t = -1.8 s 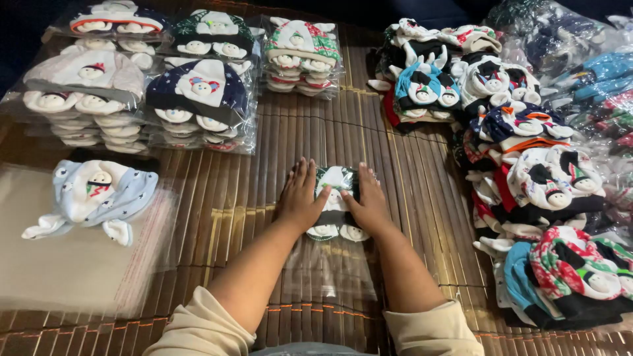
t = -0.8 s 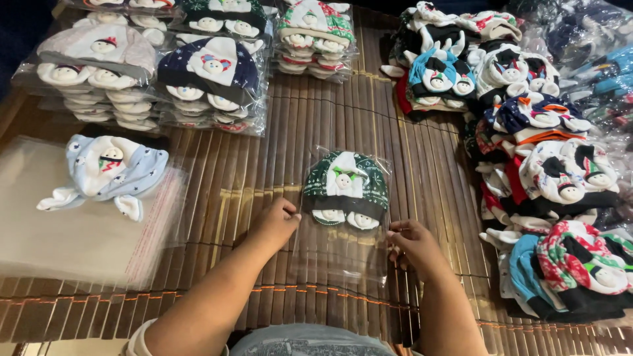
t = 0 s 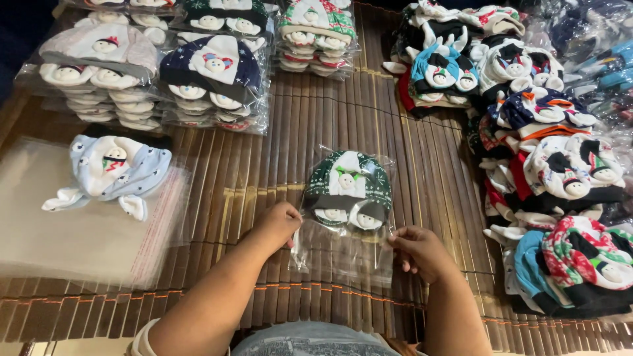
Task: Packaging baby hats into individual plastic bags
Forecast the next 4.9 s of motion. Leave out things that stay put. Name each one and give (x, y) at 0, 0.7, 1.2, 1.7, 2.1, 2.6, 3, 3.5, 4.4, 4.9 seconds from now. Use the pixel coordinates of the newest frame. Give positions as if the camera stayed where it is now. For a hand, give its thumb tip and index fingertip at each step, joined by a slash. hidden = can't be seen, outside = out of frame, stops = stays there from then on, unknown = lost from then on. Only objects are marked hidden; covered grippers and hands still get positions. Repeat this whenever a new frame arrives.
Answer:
left hand: (298, 224)/(300, 221) (300, 214)/(304, 213) (303, 206)/(303, 205) (296, 213)/(295, 211) (296, 217)/(293, 213) (298, 208)/(294, 207) (295, 212)/(288, 213) (303, 165)/(299, 174) (304, 159)/(299, 161) (297, 155)/(288, 153)
right hand: (393, 240)/(394, 239) (400, 231)/(399, 229) (408, 231)/(408, 226) (386, 237)/(387, 232) (384, 235)/(386, 231) (388, 225)/(391, 228) (386, 229)/(391, 231) (389, 186)/(392, 190) (389, 174)/(392, 178) (394, 173)/(396, 180)

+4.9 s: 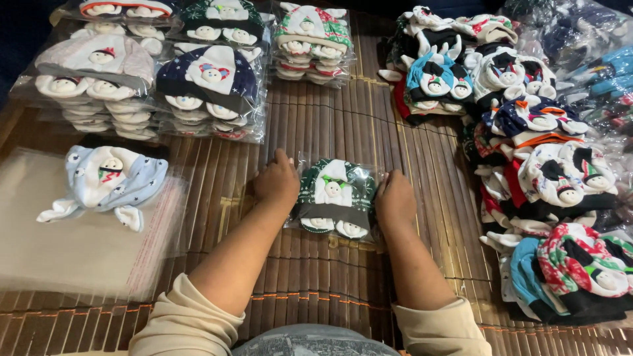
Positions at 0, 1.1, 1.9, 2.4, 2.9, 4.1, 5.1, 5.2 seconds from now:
left hand: (290, 161)/(281, 159) (338, 186)/(336, 159) (336, 188)/(334, 163) (337, 187)/(337, 165) (337, 186)/(335, 160) (335, 185)/(334, 157) (330, 197)/(324, 166) (330, 197)/(324, 167)
right hand: (387, 177)/(389, 184) (343, 188)/(344, 165) (339, 190)/(342, 169) (339, 191)/(342, 170) (343, 188)/(344, 168) (344, 182)/(346, 160) (334, 206)/(341, 177) (334, 207)/(340, 178)

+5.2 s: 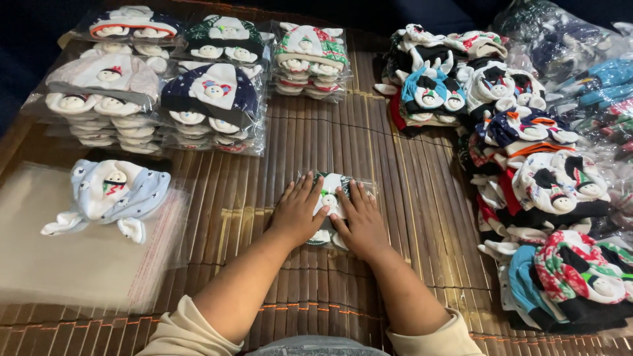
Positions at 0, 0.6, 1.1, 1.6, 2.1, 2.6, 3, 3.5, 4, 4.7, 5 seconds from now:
bagged green snowflake hat set: (331, 208) (328, 205) (334, 216) (329, 201) (335, 177) (314, 131) (309, 128) (302, 125) stops
left hand: (328, 208)/(322, 178) (286, 211)/(278, 226) (307, 205)/(307, 208) (304, 201)/(296, 183) (293, 182)/(285, 162) (293, 194)/(283, 174) (292, 196)/(284, 176) (291, 197)/(283, 176) stops
right hand: (332, 217)/(338, 189) (324, 249)/(319, 218) (334, 261)/(328, 238) (386, 218)/(398, 204) (366, 190)/(372, 174) (340, 135)/(348, 126) (329, 132)/(341, 127) (304, 135)/(317, 110) (284, 144)/(290, 122) (338, 128)/(344, 98) (426, 126)/(433, 103)

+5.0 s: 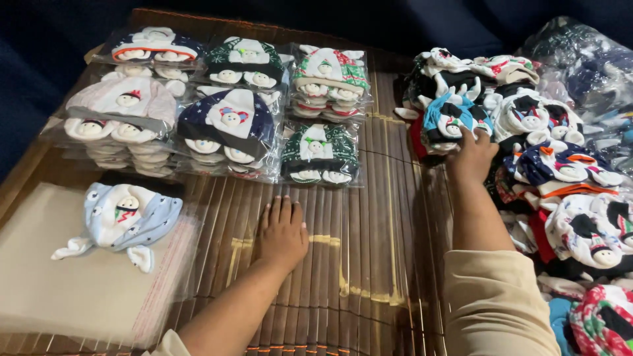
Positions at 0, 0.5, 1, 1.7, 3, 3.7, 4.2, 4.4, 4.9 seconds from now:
bagged green snowflake hat set: (319, 153) (319, 153) (319, 153) (319, 153) (326, 169) (326, 157) stops
turquoise baby hat with white ears: (455, 113) (457, 115) (450, 109) (452, 104) (359, 259) (362, 272) (365, 271) (362, 270) (357, 280)
turquoise snowman bootie: (448, 121) (450, 119) (442, 111) (442, 105) (339, 271) (342, 286) (343, 289) (344, 288) (336, 273)
turquoise snowman bootie: (480, 123) (481, 117) (464, 109) hidden (381, 273) (382, 284) (383, 280) stops
left hand: (303, 226)/(297, 203) (303, 226)/(297, 204) (303, 226)/(298, 205) (302, 226)/(296, 203) (310, 218)/(317, 195) (343, 192)/(345, 169) (357, 304)/(355, 261) (350, 313)/(352, 267) (327, 276)/(339, 256)
right hand: (453, 152)/(461, 128) (464, 137)/(464, 123) (462, 117)/(467, 107) (456, 110)/(460, 99) (361, 304)/(345, 271) (357, 310)/(342, 287) (366, 317)/(369, 277) (367, 315)/(365, 277) (397, 295)/(387, 270)

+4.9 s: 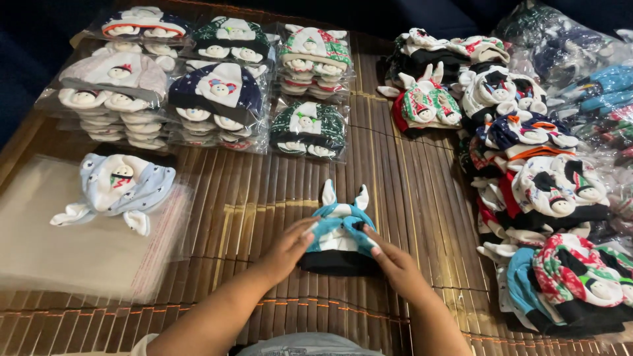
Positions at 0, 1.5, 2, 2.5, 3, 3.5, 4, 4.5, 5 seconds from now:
turquoise baby hat with white ears: (340, 239) (340, 239) (340, 239) (340, 239) (337, 234) (336, 231) (334, 226) (340, 225) (339, 233)
turquoise snowman bootie: (318, 231) (287, 208) (288, 207) (283, 212) stops
turquoise snowman bootie: (359, 233) (385, 218) (384, 217) (395, 222) (319, 262) (324, 259) (332, 258) (339, 265) (347, 273)
left hand: (310, 236)/(321, 219) (296, 237)/(302, 217) (300, 239)/(304, 214) (329, 269)/(339, 236) (310, 249)/(311, 245) (318, 246)/(318, 241) (320, 257)/(319, 245) (320, 256)/(322, 247) (315, 255)/(323, 247)
right hand: (375, 251)/(366, 231) (378, 251)/(380, 223) (379, 251)/(381, 223) (402, 242)/(403, 219) (325, 289)/(315, 272) (337, 280)/(335, 254) (338, 268)/(339, 251) (351, 264)/(355, 252) (359, 288)/(358, 267)

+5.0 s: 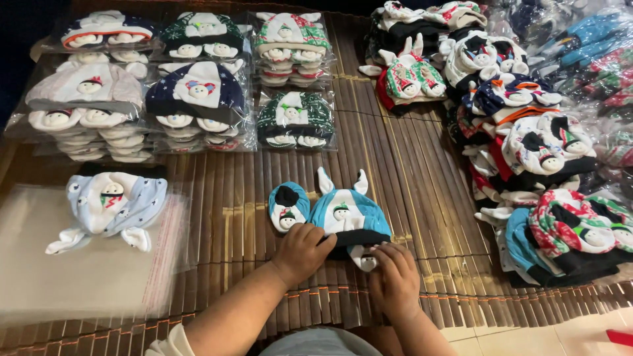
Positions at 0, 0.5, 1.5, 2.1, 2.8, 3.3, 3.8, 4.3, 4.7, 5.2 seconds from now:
turquoise snowman bootie: (289, 207) (289, 207) (286, 193) (392, 209) (340, 229) (333, 240) (326, 253) (342, 254) stops
turquoise snowman bootie: (363, 257) (367, 255) (367, 255) (367, 255) (367, 255) (367, 255) (362, 256) (357, 257) (378, 247) (402, 231)
left hand: (328, 243)/(334, 234) (323, 246)/(337, 222) (325, 237)/(326, 231) (328, 242)/(340, 215) (331, 214)/(333, 207) (326, 229)/(335, 208) (317, 238)/(330, 220) (356, 231)/(355, 228) (361, 222)/(359, 219) (357, 217)/(354, 214)
right hand: (376, 269)/(372, 249) (369, 252)/(358, 224) (287, 211)/(286, 198) (409, 214)/(399, 200) (337, 254)/(335, 227) (326, 252)/(326, 233) (342, 264)/(327, 240) (361, 271)/(356, 249) (396, 255)/(388, 245) (404, 246)/(415, 237)

